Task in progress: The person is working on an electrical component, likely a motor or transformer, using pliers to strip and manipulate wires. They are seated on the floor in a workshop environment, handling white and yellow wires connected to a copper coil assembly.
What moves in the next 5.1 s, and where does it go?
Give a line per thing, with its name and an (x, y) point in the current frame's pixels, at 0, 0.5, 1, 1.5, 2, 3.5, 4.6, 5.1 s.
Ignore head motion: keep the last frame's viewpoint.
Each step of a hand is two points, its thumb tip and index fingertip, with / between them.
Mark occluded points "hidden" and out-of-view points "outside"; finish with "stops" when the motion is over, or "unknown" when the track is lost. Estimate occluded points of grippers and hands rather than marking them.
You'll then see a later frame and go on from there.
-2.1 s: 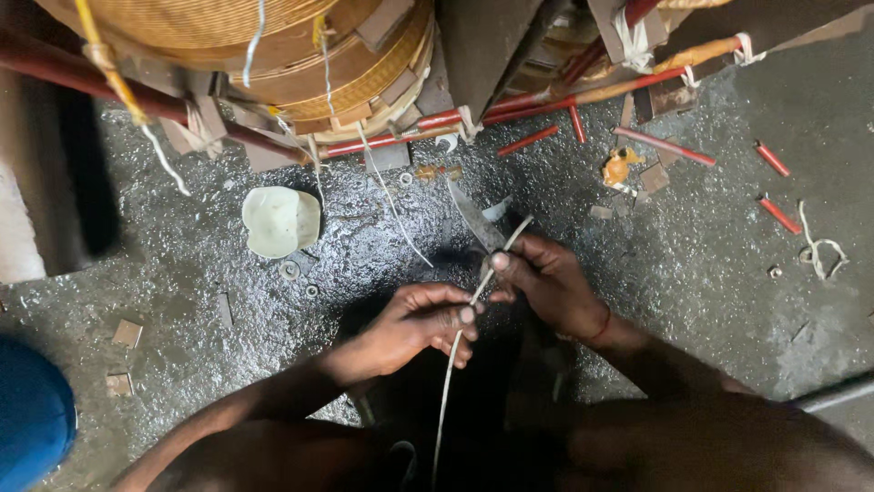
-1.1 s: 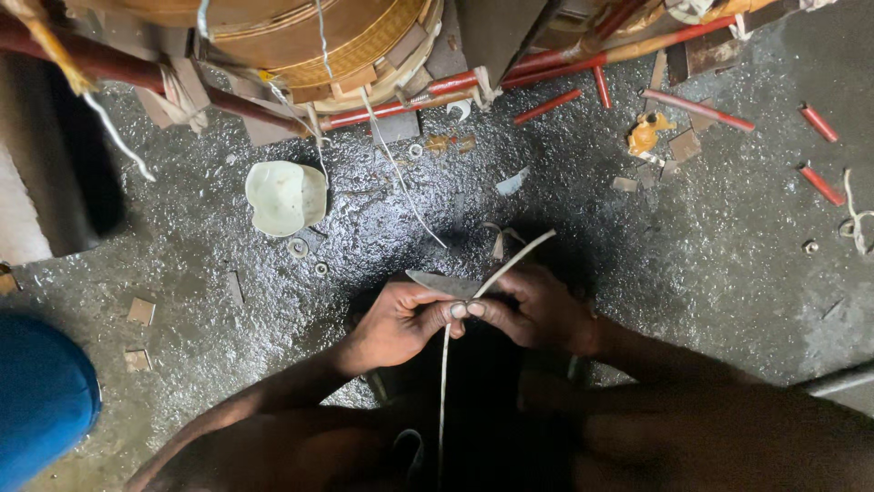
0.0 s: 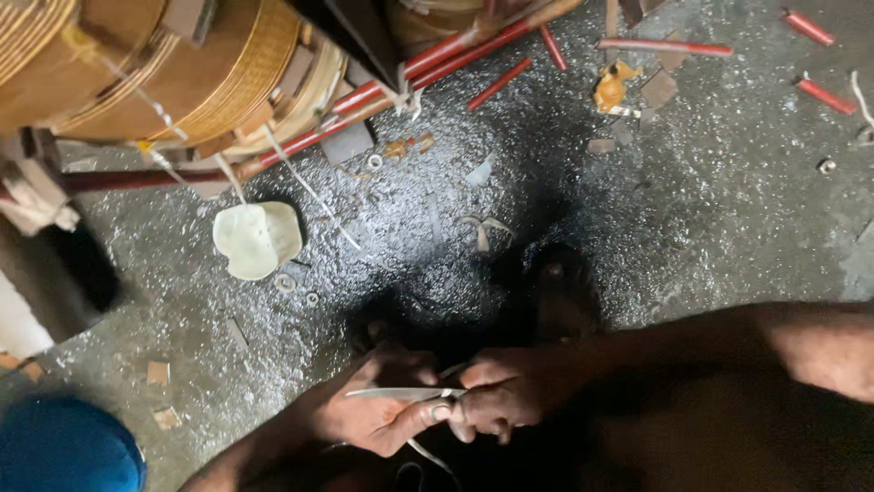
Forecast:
steel knife blade: (417, 394) (859, 178) (507, 289) (504, 282) stops
long white insulating sleeve: (430, 456) (437, 416) (445, 371) stops
short white insulating sleeve: (449, 372) (387, 396) (353, 295) (435, 288) (424, 313) (401, 231) (414, 214) (393, 201)
long silver coil lead wire: (317, 200) (317, 200) (317, 200) (311, 213) (329, 210) (322, 181) (343, 165) (306, 169)
left hand: (444, 413)/(450, 419) (409, 373)/(409, 361) (354, 298)/(352, 288) (391, 248)/(387, 233) (420, 272)/(416, 259) (376, 185)/(406, 189) (393, 171)/(415, 163) (360, 159)/(399, 160)
right hand: (462, 410)/(474, 431) (558, 271)/(554, 281) (532, 287)/(517, 247) (369, 208)/(373, 209) (406, 232)/(392, 221) (353, 133)/(356, 139) (380, 123)/(381, 122) (351, 115)/(357, 134)

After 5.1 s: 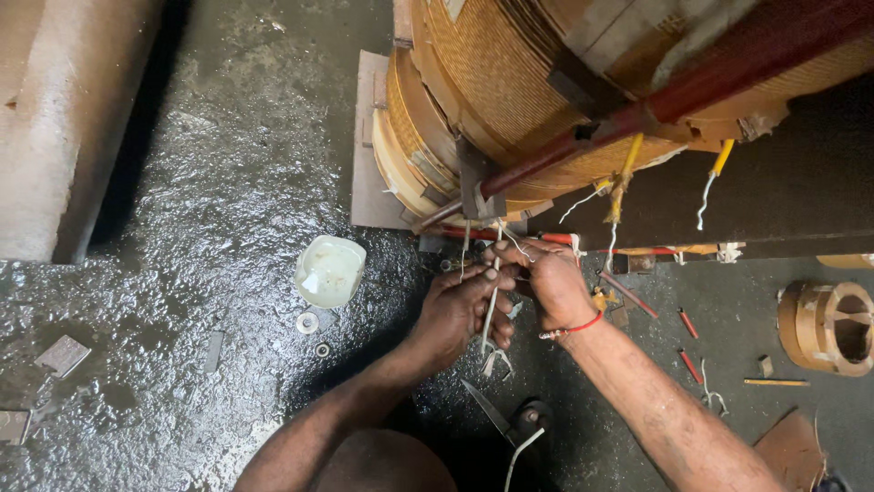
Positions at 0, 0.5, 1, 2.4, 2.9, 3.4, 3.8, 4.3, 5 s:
short white insulating sleeve: (490, 309) (496, 295) (500, 254) (504, 235) (500, 227) (499, 242) (486, 232) (477, 230) (465, 228)
long silver coil lead wire: (497, 264) (500, 256) (498, 301) (505, 293) (497, 286) (498, 298) (468, 261) (458, 259) (449, 248)
left hand: (489, 271)/(508, 285) (502, 266)/(512, 265) (514, 262)/(506, 246) (509, 248)/(515, 250) (496, 229)/(507, 236) (444, 242)/(464, 249) (454, 239)/(469, 228) (436, 239)/(441, 229) (440, 232)/(444, 228)
right hand: (503, 244)/(491, 254) (527, 246)/(503, 255) (501, 296)/(515, 259) (500, 324)/(494, 332) (492, 325)/(490, 330) (520, 265)/(487, 269) (483, 244)/(466, 232) (471, 240)/(464, 229) (453, 238)/(446, 232)

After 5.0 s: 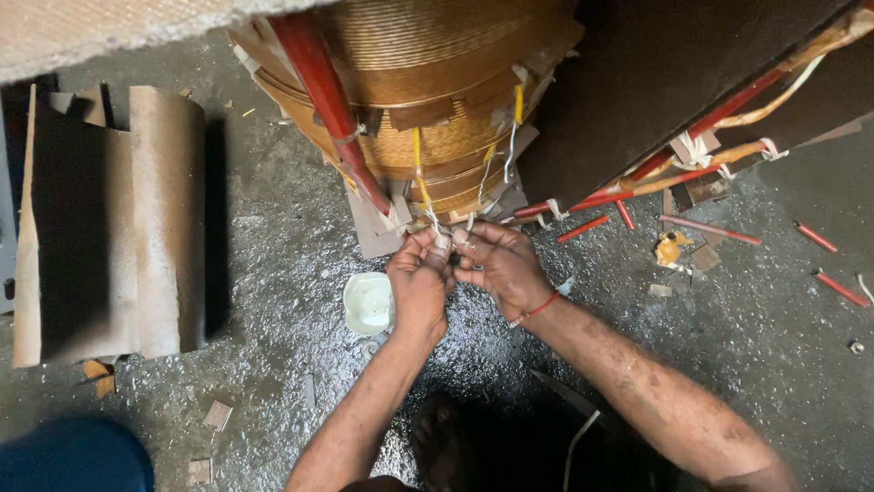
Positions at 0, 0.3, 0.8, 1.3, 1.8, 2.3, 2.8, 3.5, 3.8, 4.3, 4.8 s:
right hand: (461, 237)/(455, 234) (467, 230)/(461, 228) (477, 246)/(476, 228) (486, 247)/(474, 232) (494, 257)/(468, 234) (467, 258)/(465, 242) (446, 254)/(460, 242) (459, 254)/(459, 232) (461, 249)/(443, 246) (460, 251)/(464, 237) (459, 256)/(455, 250)

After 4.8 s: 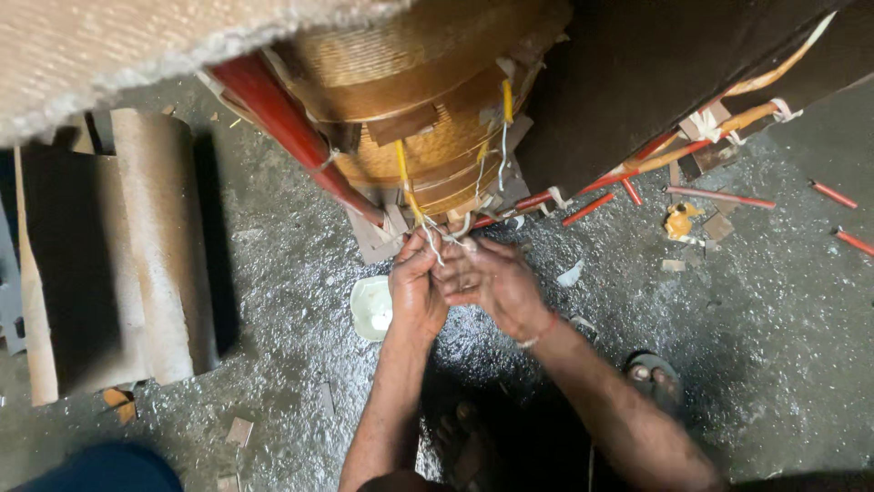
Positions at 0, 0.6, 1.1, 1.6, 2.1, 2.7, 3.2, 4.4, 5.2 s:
left hand: (430, 234)/(442, 230) (432, 235)/(442, 230) (434, 233)/(443, 230) (437, 234)/(443, 230) (437, 233)/(446, 231) (438, 233)/(444, 231) (438, 233)/(446, 233) (440, 232)/(446, 225) (469, 246)/(456, 220)
right hand: (462, 252)/(457, 245) (451, 253)/(445, 249) (467, 244)/(466, 233) (478, 252)/(476, 240) (465, 255)/(456, 256) (469, 249)/(461, 252) (475, 246)/(469, 244) (486, 247)/(475, 251) (608, 385)/(592, 360)

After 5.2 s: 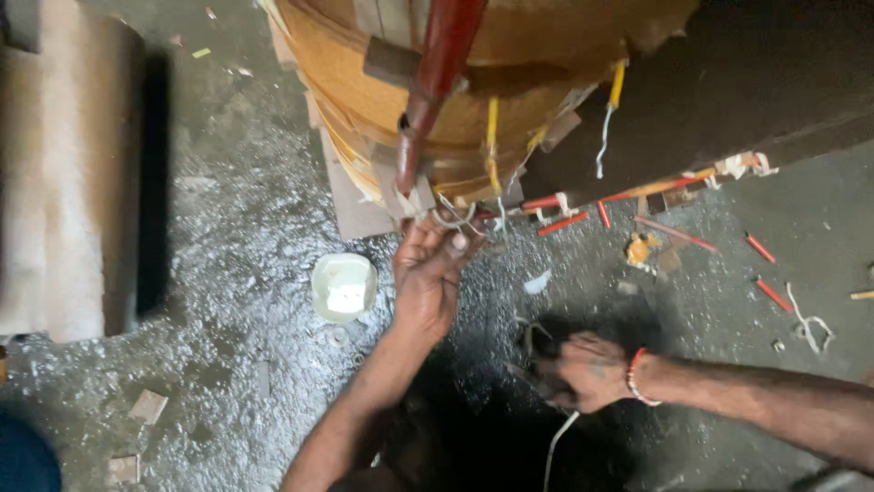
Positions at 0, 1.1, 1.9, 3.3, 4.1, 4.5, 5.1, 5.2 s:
long silver coil lead wire: (459, 232) hidden (446, 227) (452, 237) (423, 230) (414, 228) (437, 219) hidden
short silver coil lead wire: (444, 221) hidden (436, 215) (440, 223) (413, 222) (399, 220) hidden hidden
green-handled pliers: hidden outside hidden (496, 255) (524, 368) (561, 390) stops
left hand: (459, 239)/(449, 210) (418, 221)/(430, 211) (449, 248)/(453, 233) (442, 258)/(442, 250) (443, 266)/(439, 227) (451, 232)/(443, 217) (450, 240)/(441, 228) (442, 234)/(437, 216)
right hand: (557, 394)/(543, 369) (681, 318)/(701, 297) (809, 271)/(853, 238) (515, 284)/(506, 253) (539, 386)/(527, 369) (551, 410)/(542, 388) (575, 386)/(567, 352) (587, 367)/(574, 325)

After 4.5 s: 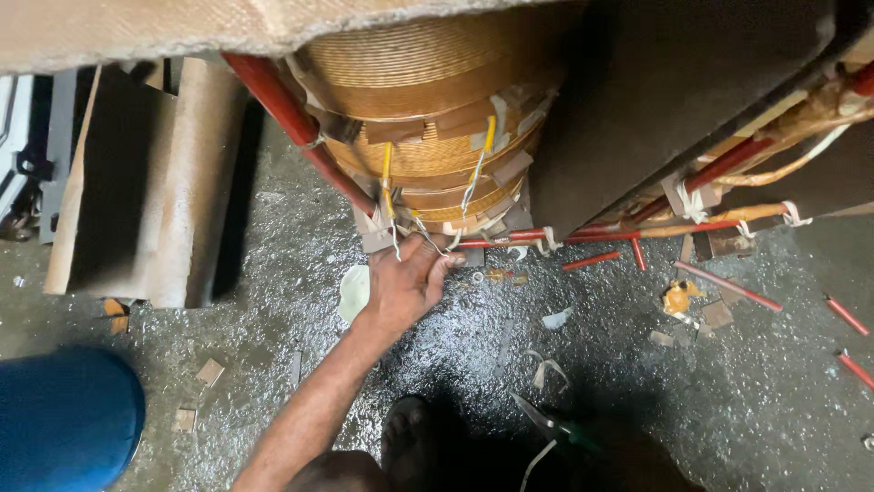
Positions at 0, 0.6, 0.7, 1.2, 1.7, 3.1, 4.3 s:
left hand: (454, 255)/(447, 241) (444, 262)/(434, 249) (434, 255)/(426, 238) (430, 236)/(438, 212) (443, 235)/(441, 212) (446, 223)/(469, 221) (371, 379)/(378, 387)
right hand: (566, 457)/(563, 432) (589, 434)/(588, 396) (590, 411)/(584, 365) (492, 207)/(482, 198) (490, 218)/(495, 198) (516, 223)/(513, 239) (567, 440)/(561, 416)

